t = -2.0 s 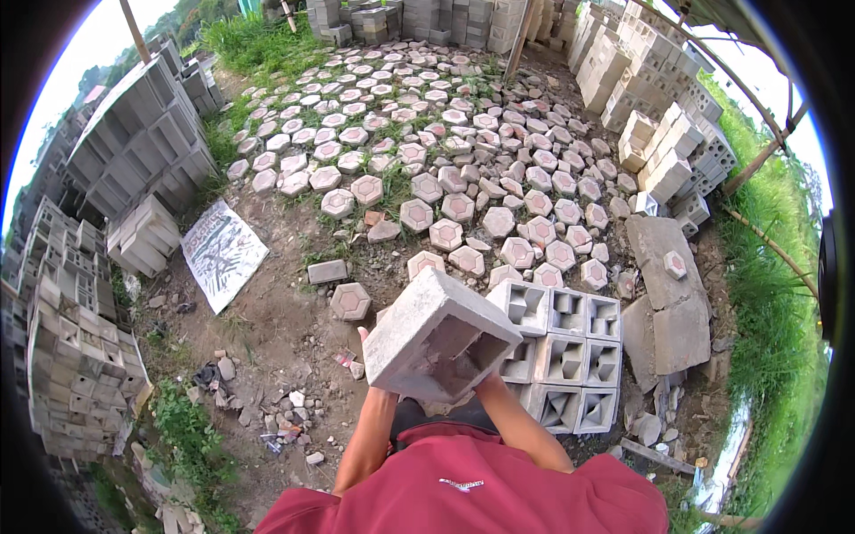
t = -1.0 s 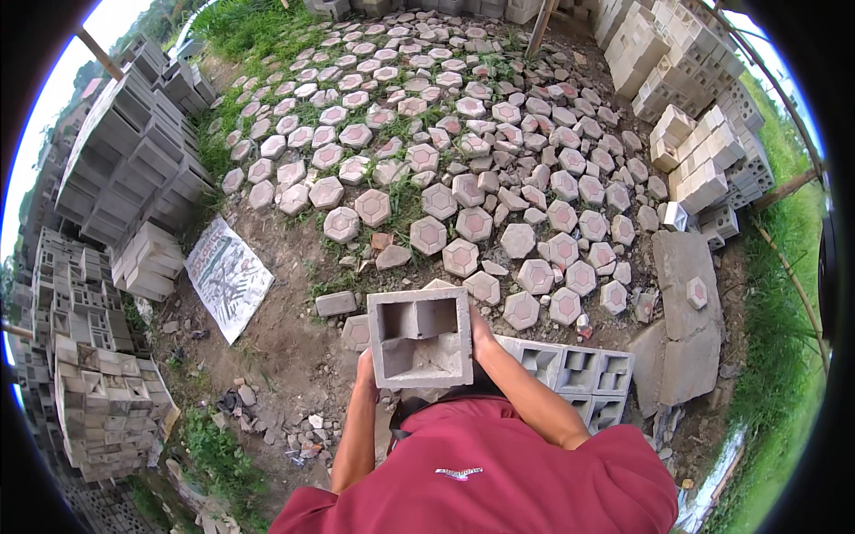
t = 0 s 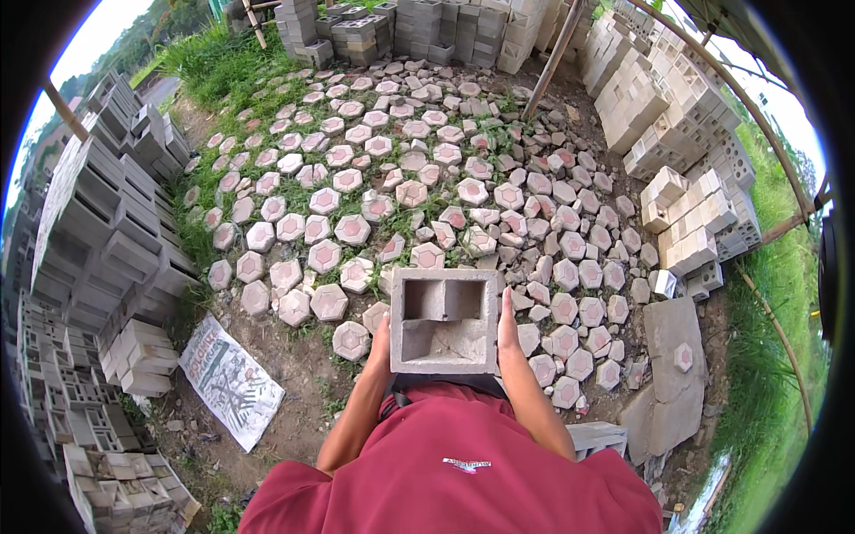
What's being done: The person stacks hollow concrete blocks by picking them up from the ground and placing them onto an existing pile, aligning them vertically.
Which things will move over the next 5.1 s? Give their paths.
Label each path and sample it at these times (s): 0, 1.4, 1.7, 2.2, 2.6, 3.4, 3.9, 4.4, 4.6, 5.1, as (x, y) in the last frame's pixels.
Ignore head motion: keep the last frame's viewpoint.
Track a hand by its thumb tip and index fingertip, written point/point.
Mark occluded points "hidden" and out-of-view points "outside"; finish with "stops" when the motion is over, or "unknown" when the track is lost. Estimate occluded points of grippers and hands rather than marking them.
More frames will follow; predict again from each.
square gray hollow concrete block: (445, 320) (443, 97) (442, 75) (448, 47) (456, 39) (457, 25) (444, 33) (451, 38) (453, 38) (445, 45)
left hand: (383, 312)/(405, 316) (409, 101)/(418, 108) (414, 76)/(422, 81) (422, 48)/(429, 54) (432, 41)/(439, 45) (432, 31)/(439, 35) (422, 38)/(429, 43) (433, 42)/(438, 46) (437, 43)/(441, 44) (429, 47)/(432, 48)
right hand: (504, 292)/(482, 297) (461, 94)/(463, 92) (457, 75)/(461, 75) (456, 45)/(459, 46) (466, 38)/(467, 38) (467, 24)/(468, 28) (454, 31)/(454, 36) (459, 36)/(461, 40) (460, 37)/(462, 40) (450, 46)/(453, 48)

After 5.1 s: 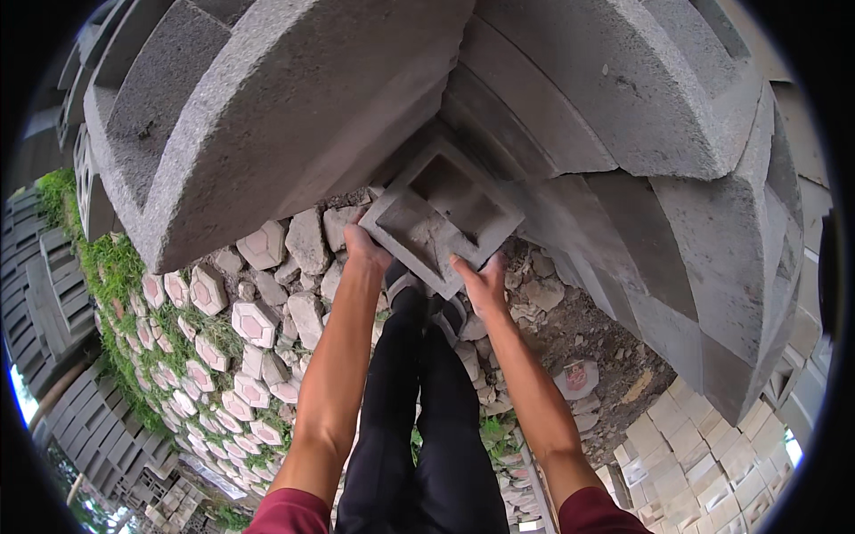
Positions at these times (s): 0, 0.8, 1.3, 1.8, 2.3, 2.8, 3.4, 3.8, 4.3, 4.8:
square gray hollow concrete block: (441, 218) (442, 189) (430, 181) (430, 181) (430, 181) hidden hidden hidden hidden hidden
left hand: (360, 211)/(383, 198) (356, 180)/(382, 168) (340, 288)/(366, 276) (274, 473)/(281, 454) (265, 533)/(263, 519) outside outside outside stops
right hand: (451, 259)/(474, 233) (448, 232)/(474, 206) (445, 292)/(456, 284) (367, 450)/(373, 433) (236, 513)/(239, 500) outside outside outside outside outside

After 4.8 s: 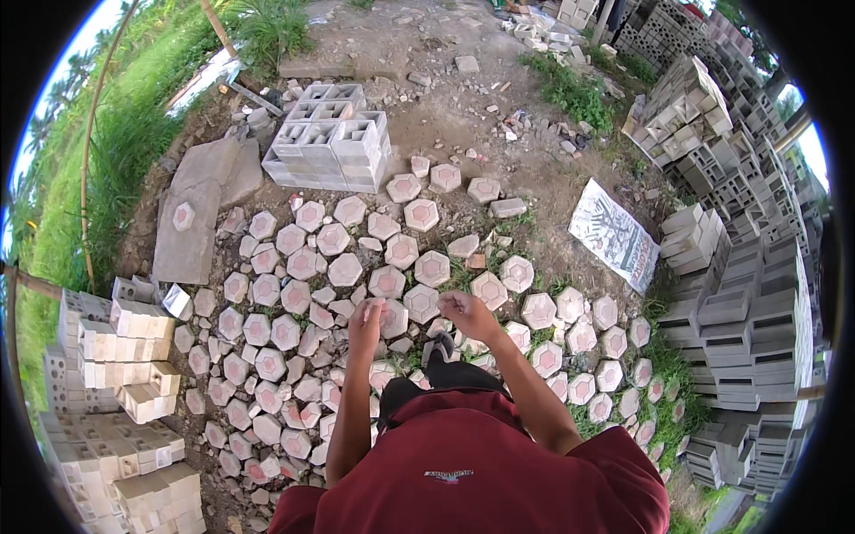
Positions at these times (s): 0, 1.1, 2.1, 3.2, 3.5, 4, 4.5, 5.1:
square gray hollow concrete block: (358, 135) (358, 135) (358, 135) (358, 141) (359, 141) (362, 143) (366, 146) (383, 136)
left hand: (377, 305)/(383, 303) (360, 120)/(366, 125) (340, 141)/(351, 145) (338, 149)/(345, 158) (338, 150)/(345, 158) (339, 161)/(347, 163) (341, 165)/(352, 166) (360, 156)/(368, 153)
right hand: (442, 307)/(443, 301) (401, 119)/(405, 121) (376, 103)/(383, 110) (355, 128)/(363, 129) (355, 128)/(363, 129) (354, 124)/(363, 130) (358, 119)/(363, 129) (369, 118)/(376, 129)

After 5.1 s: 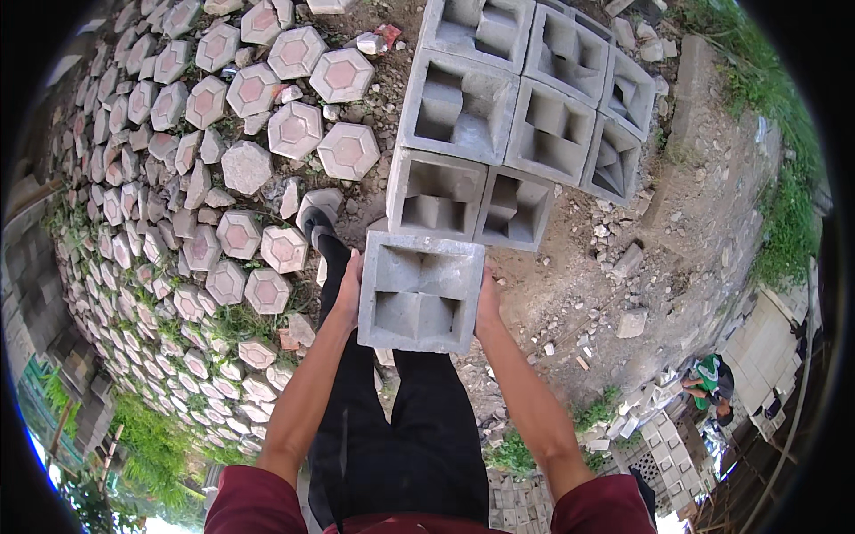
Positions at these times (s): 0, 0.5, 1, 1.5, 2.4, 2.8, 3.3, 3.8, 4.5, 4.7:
square gray hollow concrete block: (421, 292) (263, 402) (133, 467) (111, 477) hidden hidden hidden hidden hidden (30, 366)
left hand: (353, 251)/(384, 252) (230, 361)/(250, 337) (154, 435)/(160, 420) (149, 463)/(143, 449) (68, 418)/(64, 400) (61, 414)/(57, 400) (44, 408)/(45, 393) (45, 395)/(45, 381) (39, 368)/(39, 360) (40, 359)/(42, 353)
right hand: (488, 260)/(463, 263) (362, 314)/(339, 307) (131, 384)/(148, 367) (81, 395)/(103, 401) unknown

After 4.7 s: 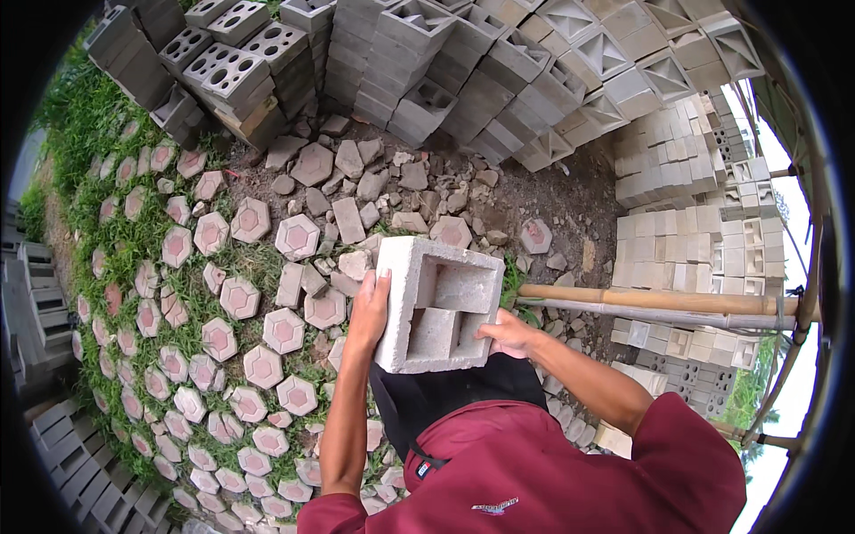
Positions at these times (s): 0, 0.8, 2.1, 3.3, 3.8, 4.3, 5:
square gray hollow concrete block: (441, 306) (455, 106) (444, 60) (359, 182) hidden hidden hidden
left hand: (383, 273)/(387, 279) (414, 146)/(416, 160) (397, 100)/(403, 99) (325, 423)/(324, 405) (299, 510)/(292, 494) outside outside
right hand: (477, 333)/(463, 315) (475, 186)/(469, 187) (448, 110)/(447, 115) (316, 326)/(311, 322) (221, 457)/(218, 450) (204, 527)/(204, 525) outside

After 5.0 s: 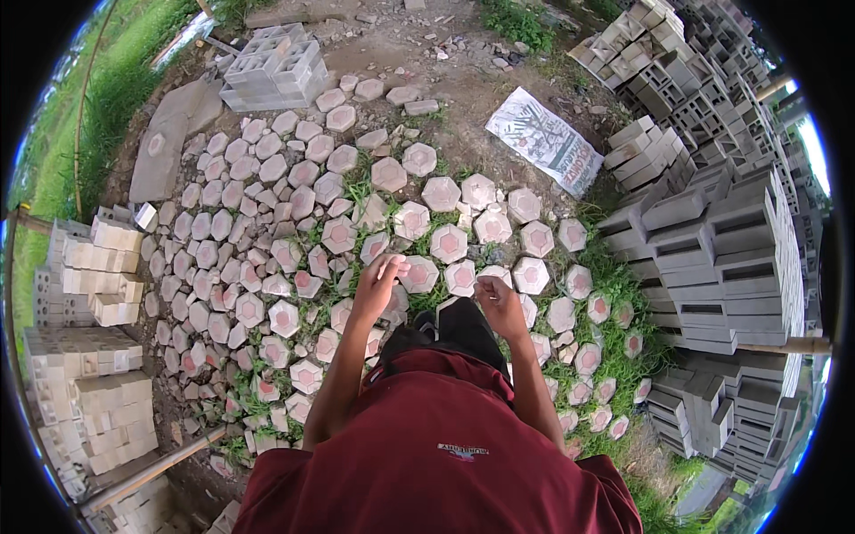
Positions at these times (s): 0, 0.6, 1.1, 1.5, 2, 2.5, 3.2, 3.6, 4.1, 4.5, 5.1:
left hand: (394, 260)/(402, 260) (401, 110)/(407, 116) (341, 73)/(349, 77) (338, 25)/(346, 29) (363, 1)/(368, 5) outside outside outside outside (269, 1)/(271, 3) (272, 20)/(274, 21)
right hand: (479, 289)/(480, 282) (461, 102)/(460, 103) (396, 52)/(398, 55) (394, 12)/(395, 16) outside outside outside outside outside outside (263, 23)/(254, 29)

